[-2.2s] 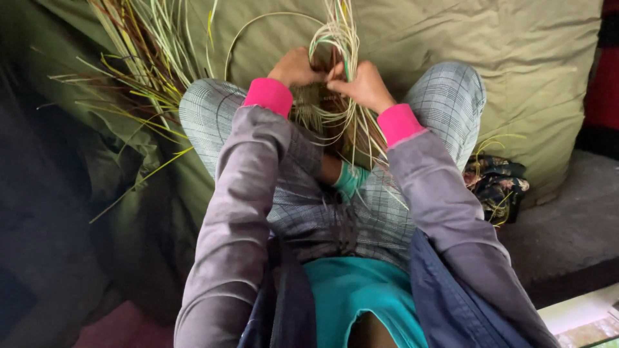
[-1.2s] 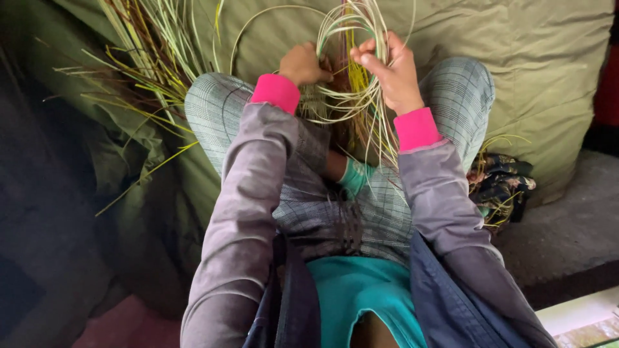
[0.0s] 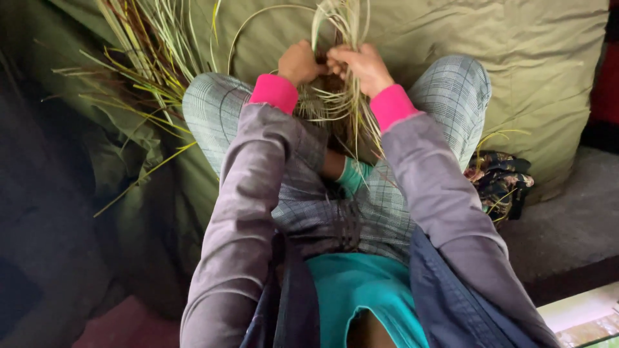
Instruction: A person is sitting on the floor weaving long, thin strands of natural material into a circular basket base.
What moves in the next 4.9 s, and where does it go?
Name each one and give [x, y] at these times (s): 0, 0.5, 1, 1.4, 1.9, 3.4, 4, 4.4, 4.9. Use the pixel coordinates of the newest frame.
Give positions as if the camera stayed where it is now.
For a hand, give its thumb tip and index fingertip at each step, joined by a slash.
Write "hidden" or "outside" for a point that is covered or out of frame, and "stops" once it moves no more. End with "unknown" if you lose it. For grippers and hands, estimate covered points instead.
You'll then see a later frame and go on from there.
left hand: [327, 72]/[310, 63] [324, 70]/[319, 59] [325, 70]/[308, 61] [331, 71]/[315, 62] [327, 70]/[325, 58] [329, 67]/[321, 58] [334, 71]/[318, 62] [333, 71]/[321, 65] [336, 72]/[323, 61]
right hand: [334, 54]/[334, 53] [328, 57]/[330, 56] [336, 89]/[348, 85] [342, 53]/[341, 52] [350, 65]/[345, 63] [338, 57]/[342, 55] [352, 84]/[357, 84] [346, 87]/[355, 87] [352, 47]/[352, 56]

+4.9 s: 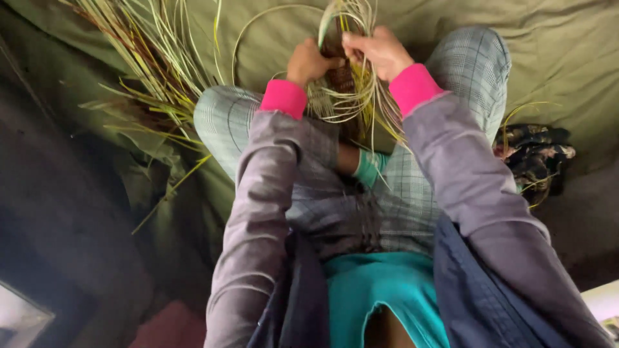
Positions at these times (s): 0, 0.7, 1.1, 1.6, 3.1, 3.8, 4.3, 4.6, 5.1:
right hand: [347, 38]/[348, 47] [347, 60]/[348, 55] [348, 83]/[360, 80] [344, 30]/[345, 32] [349, 55]/[355, 60] [351, 53]/[359, 59] [346, 49]/[349, 41] [347, 67]/[356, 58] [357, 60]/[360, 69]

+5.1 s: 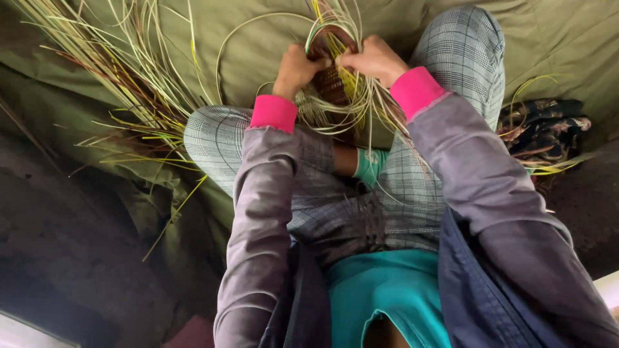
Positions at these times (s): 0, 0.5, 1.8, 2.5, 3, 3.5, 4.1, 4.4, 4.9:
right hand: [342, 62]/[346, 70] [340, 71]/[341, 78] [342, 77]/[363, 73] [353, 66]/[353, 57] [350, 80]/[361, 73] [323, 20]/[326, 22] [344, 74]/[364, 63] [345, 82]/[362, 78] [345, 80]/[359, 76]

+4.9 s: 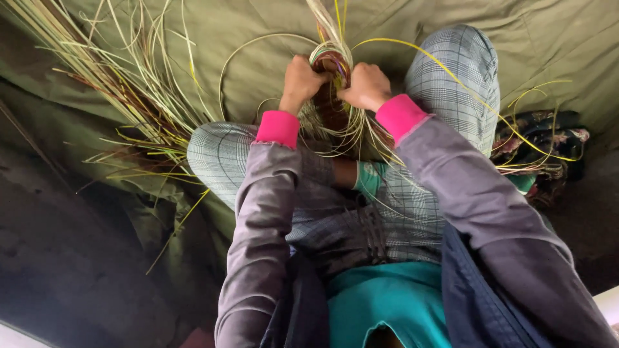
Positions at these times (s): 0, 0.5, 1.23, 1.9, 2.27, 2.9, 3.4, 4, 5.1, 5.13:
left hand: [327, 78]/[318, 70] [331, 79]/[323, 69] [332, 71]/[314, 74] [331, 68]/[316, 71] [332, 77]/[319, 72] [337, 70]/[321, 73] [335, 78]/[318, 74] [328, 69]/[319, 67] [334, 67]/[323, 67] [335, 67]/[323, 68]
right hand: [344, 94]/[358, 89] [341, 62]/[341, 72] [336, 66]/[353, 68] [353, 76]/[369, 82] [342, 72]/[348, 74] [333, 57]/[337, 62] [342, 68]/[341, 69] [337, 61]/[343, 58] [357, 45]/[374, 27] [354, 48]/[374, 30]

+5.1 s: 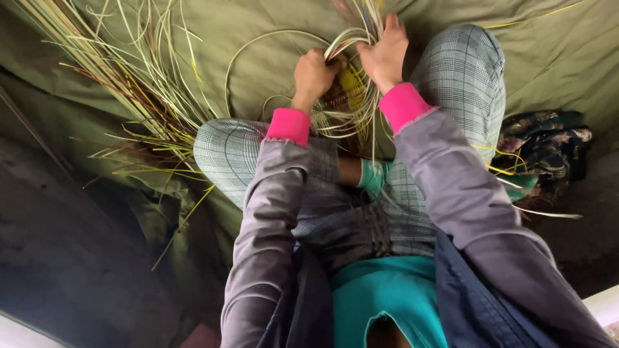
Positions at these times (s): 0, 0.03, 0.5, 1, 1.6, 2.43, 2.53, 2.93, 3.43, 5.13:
partly woven basket base with long strands: [341, 93] [342, 92] [333, 91] [330, 93] [326, 90] [328, 96] [330, 97] [321, 92] [315, 89] [323, 100]
left hand: [341, 64]/[330, 64] [341, 64]/[330, 64] [321, 39]/[324, 29] [286, 36]/[285, 10] [237, 12]/[243, 11] [219, 34]/[244, 39] [201, 29]/[217, 37] [147, 49]/[170, 47] [224, 84]/[178, 93] [316, 101]/[321, 77]
right hand: [364, 42]/[382, 24] [361, 44]/[382, 27] [362, 91]/[369, 89] [371, 96]/[378, 73] [395, 112]/[397, 93] [428, 94]/[426, 83] [462, 86]/[460, 72] [503, 108]/[528, 93] [338, 90]/[349, 61] unknown

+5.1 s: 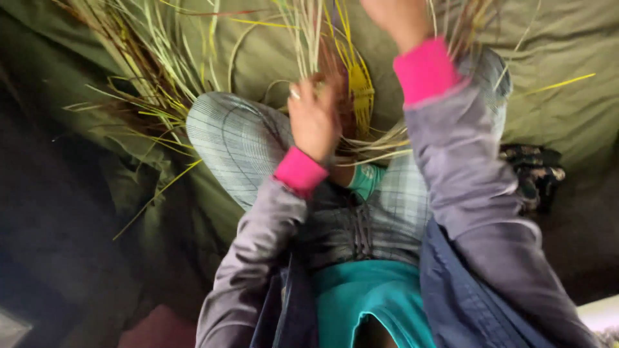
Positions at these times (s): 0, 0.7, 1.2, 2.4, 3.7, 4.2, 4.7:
partly woven basket base with long strands: [340, 97] [352, 91] [344, 83] [347, 88] [353, 92] [350, 84] [350, 81]
left hand: [335, 96]/[345, 73] [341, 85]/[357, 60] [301, 82]/[294, 75] [293, 86]/[291, 88] [353, 63]/[354, 63] [361, 81]/[357, 85] [337, 88]/[339, 99]

